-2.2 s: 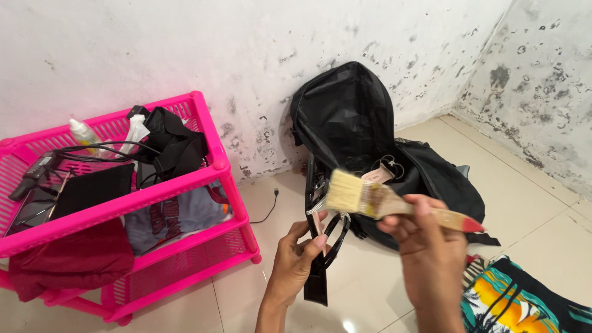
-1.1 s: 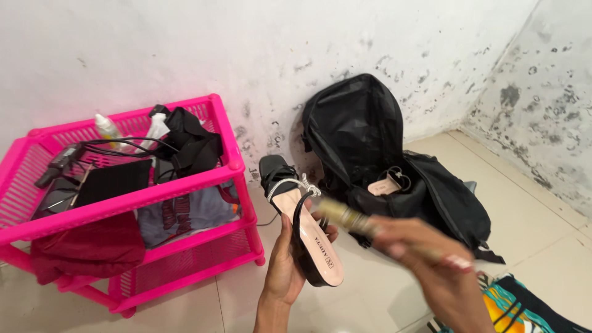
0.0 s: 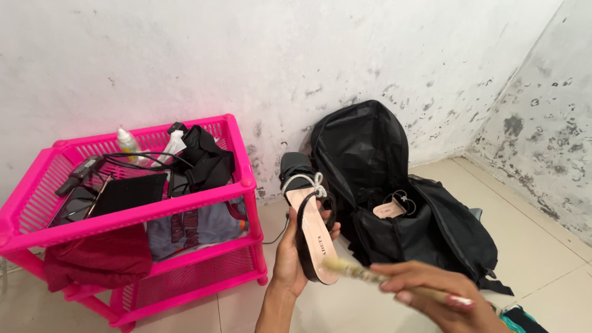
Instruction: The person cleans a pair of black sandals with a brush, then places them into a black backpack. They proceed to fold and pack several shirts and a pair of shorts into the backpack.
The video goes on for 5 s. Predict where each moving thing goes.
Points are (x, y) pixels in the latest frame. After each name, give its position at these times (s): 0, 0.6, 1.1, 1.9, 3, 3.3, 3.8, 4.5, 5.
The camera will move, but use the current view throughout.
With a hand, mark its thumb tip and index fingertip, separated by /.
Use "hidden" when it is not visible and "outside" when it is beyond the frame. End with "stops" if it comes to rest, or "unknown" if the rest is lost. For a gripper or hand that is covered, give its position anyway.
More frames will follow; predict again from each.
black sandal with pink insole: (308, 217) (303, 212) (312, 220) (334, 255) (327, 258) (334, 255) (327, 241) (330, 234) (339, 226)
wooden paintbrush with red tip: (393, 282) (406, 257) (423, 244) (398, 244) (406, 225) (398, 210) (388, 226) (408, 222) (440, 225)
left hand: (288, 210)/(320, 202) (286, 204)/(309, 197) (290, 216)/(320, 204) (318, 239)/(347, 249) (310, 239)/(342, 253) (321, 236)/(348, 262) (324, 234)/(336, 239) (309, 232)/(340, 240) (317, 223)/(349, 225)
right hand: (396, 291)/(382, 286) (418, 266)/(407, 261) (437, 241)/(429, 240) (415, 239)/(406, 238) (403, 235)/(396, 228) (392, 219)/(385, 211) (412, 220)/(401, 218) (429, 221)/(418, 219) (458, 220)/(451, 220)

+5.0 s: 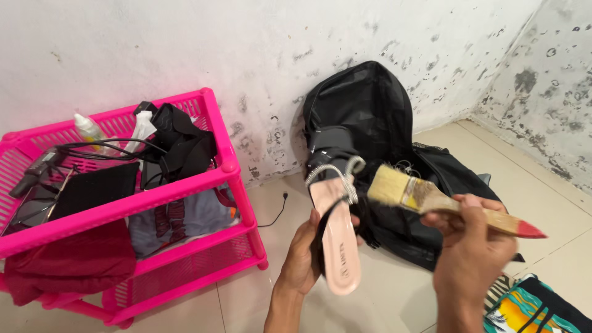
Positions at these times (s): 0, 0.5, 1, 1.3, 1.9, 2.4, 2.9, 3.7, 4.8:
black sandal with pink insole: (335, 211) (324, 199) (285, 185) (299, 190) (305, 190) (321, 194) (315, 195) (337, 228) (335, 234)
wooden paintbrush with red tip: (449, 205) (380, 217) (422, 222) (403, 224) (420, 235) (428, 228) (456, 230) (425, 221) (405, 211)
left hand: (310, 209)/(347, 208) (316, 220)/(333, 201) (281, 205)/(300, 182) (308, 205)/(300, 182) (332, 199)/(310, 187) (348, 200)/(315, 186) (318, 192)/(315, 184) (321, 197)/(350, 215) (326, 215)/(343, 222)
right hand: (470, 199)/(462, 199) (402, 209)/(392, 216) (438, 210)/(431, 214) (420, 206)/(411, 213) (443, 224)/(429, 227) (432, 220)/(424, 225) (470, 223)/(459, 227) (451, 223)/(434, 223) (437, 216)/(430, 211)

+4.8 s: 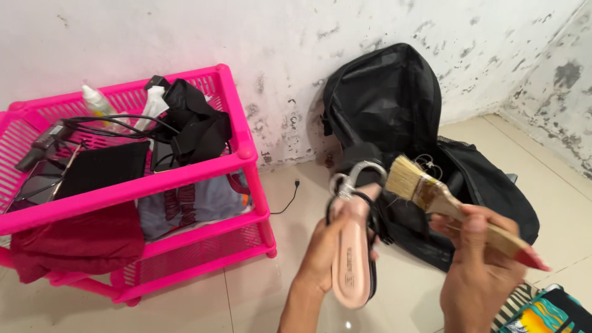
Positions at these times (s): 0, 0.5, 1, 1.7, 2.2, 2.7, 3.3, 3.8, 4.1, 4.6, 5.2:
black sandal with pink insole: (356, 227) (326, 213) (314, 232) (293, 254) (309, 247) (334, 240) (536, 219) (537, 245) (469, 175) (407, 142) (399, 159)
wooden paintbrush with red tip: (460, 213) (427, 207) (380, 245) (316, 219) (290, 208) stops
black backpack: (421, 157) (421, 157) (421, 157) (421, 157) (421, 157) (421, 157) (421, 157) (421, 157) (432, 158) (451, 149) (441, 170)
left hand: (348, 207)/(365, 215) (345, 224)/(329, 192) (326, 237)/(329, 224) (296, 247)/(300, 237) (313, 252)/(306, 226) (337, 246)/(334, 221) (512, 237)/(485, 229) (389, 166)/(345, 171) (375, 112)/(343, 124) (407, 104)/(399, 101) (383, 87)/(374, 115)
right hand: (478, 217)/(468, 210) (456, 209)/(439, 206) (369, 232)/(359, 228) (335, 267)/(325, 261) (315, 228)/(300, 225) (369, 228)/(342, 231) (468, 248)/(459, 240) (536, 253)/(512, 255) (481, 181)/(456, 188) (404, 140)/(400, 143) (401, 169)/(416, 159)

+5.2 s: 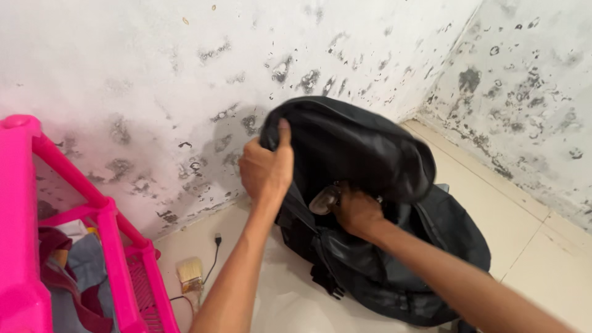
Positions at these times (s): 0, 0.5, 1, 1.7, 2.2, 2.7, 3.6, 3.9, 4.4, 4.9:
black sandal with pink insole: (326, 198) (335, 235) stops
black backpack: (375, 208) (339, 197) (338, 195) (349, 194) (346, 234) (349, 231) (364, 246) (358, 248) (363, 249) (390, 259)
left hand: (286, 120)/(282, 157) (276, 149)/(255, 160) (284, 188)/(254, 184) (311, 220)/(304, 226) (322, 259)/(317, 277) (326, 294)/(326, 290) (340, 287)/(336, 298) (334, 287)/(322, 290) (325, 265)/(280, 253) (326, 266)/(309, 232)
right hand: (331, 204)/(346, 189) (329, 145)/(337, 100) (359, 161)/(373, 133) (340, 253)/(342, 239) (377, 286)/(381, 282) (386, 224)/(387, 180) (396, 279)/(399, 274) (410, 292)/(409, 285) (420, 296)/(419, 291) (437, 318)/(427, 308)

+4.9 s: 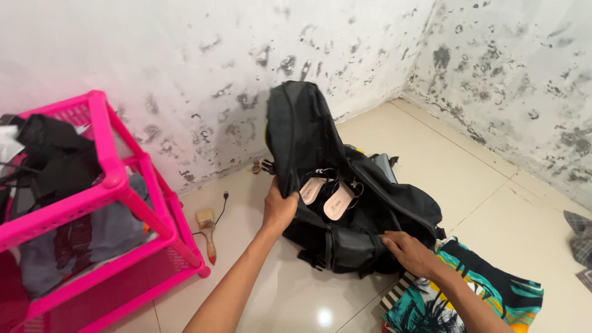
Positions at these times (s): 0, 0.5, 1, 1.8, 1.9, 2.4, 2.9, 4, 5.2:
black backpack: (344, 190) (357, 181) (347, 183) (334, 176) (332, 176) (316, 171) (316, 171) (316, 171) (329, 159)
teal tropical print shorts: (472, 296) (472, 296) (472, 296) (472, 296) (479, 299) (522, 241) (462, 233) (423, 242) (360, 126)
left hand: (294, 192)/(283, 170) (301, 197)/(292, 174) (304, 202)/(292, 205) (307, 213)/(297, 203) (308, 214)/(296, 205) (335, 239)/(298, 218) (401, 230)/(399, 232) (419, 263)/(423, 266) (281, 109)/(281, 110)
right hand: (385, 239)/(381, 236) (412, 230)/(407, 218) (465, 270)/(480, 258) outside/(431, 299) outside/(439, 299) (571, 221)/(539, 226) (529, 213)/(499, 221) (430, 230)/(407, 235) (363, 118)/(362, 106)

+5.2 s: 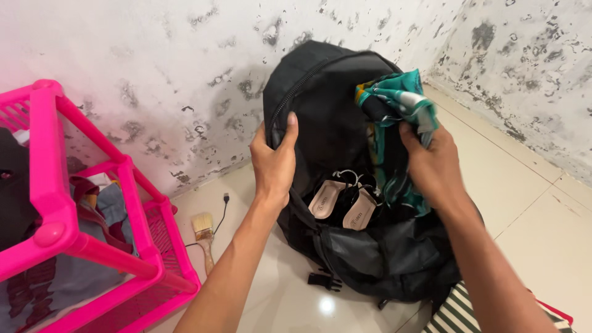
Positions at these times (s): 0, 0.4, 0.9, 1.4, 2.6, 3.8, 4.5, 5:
black backpack: (356, 185) (362, 184) (360, 179) (356, 181) (337, 187) stops
teal tropical print shorts: (398, 139) (345, 184) (348, 177) (349, 176) (364, 191) stops
green and cream striped shirt: (462, 313) (462, 313) (462, 313) (462, 313) (462, 313) (462, 313) outside outside
left hand: (293, 115)/(292, 115) (279, 115)/(272, 114) (281, 132)/(269, 130) (283, 144)/(257, 134) (279, 193)/(249, 193) (382, 270)/(376, 287) (370, 264)/(367, 281) (421, 252)/(423, 262)
right hand: (401, 126)/(399, 110) (338, 198)/(333, 176) (333, 196)/(332, 164) (331, 193)/(334, 168) (436, 253)/(435, 228) outside/(444, 328) outside/(500, 313) outside

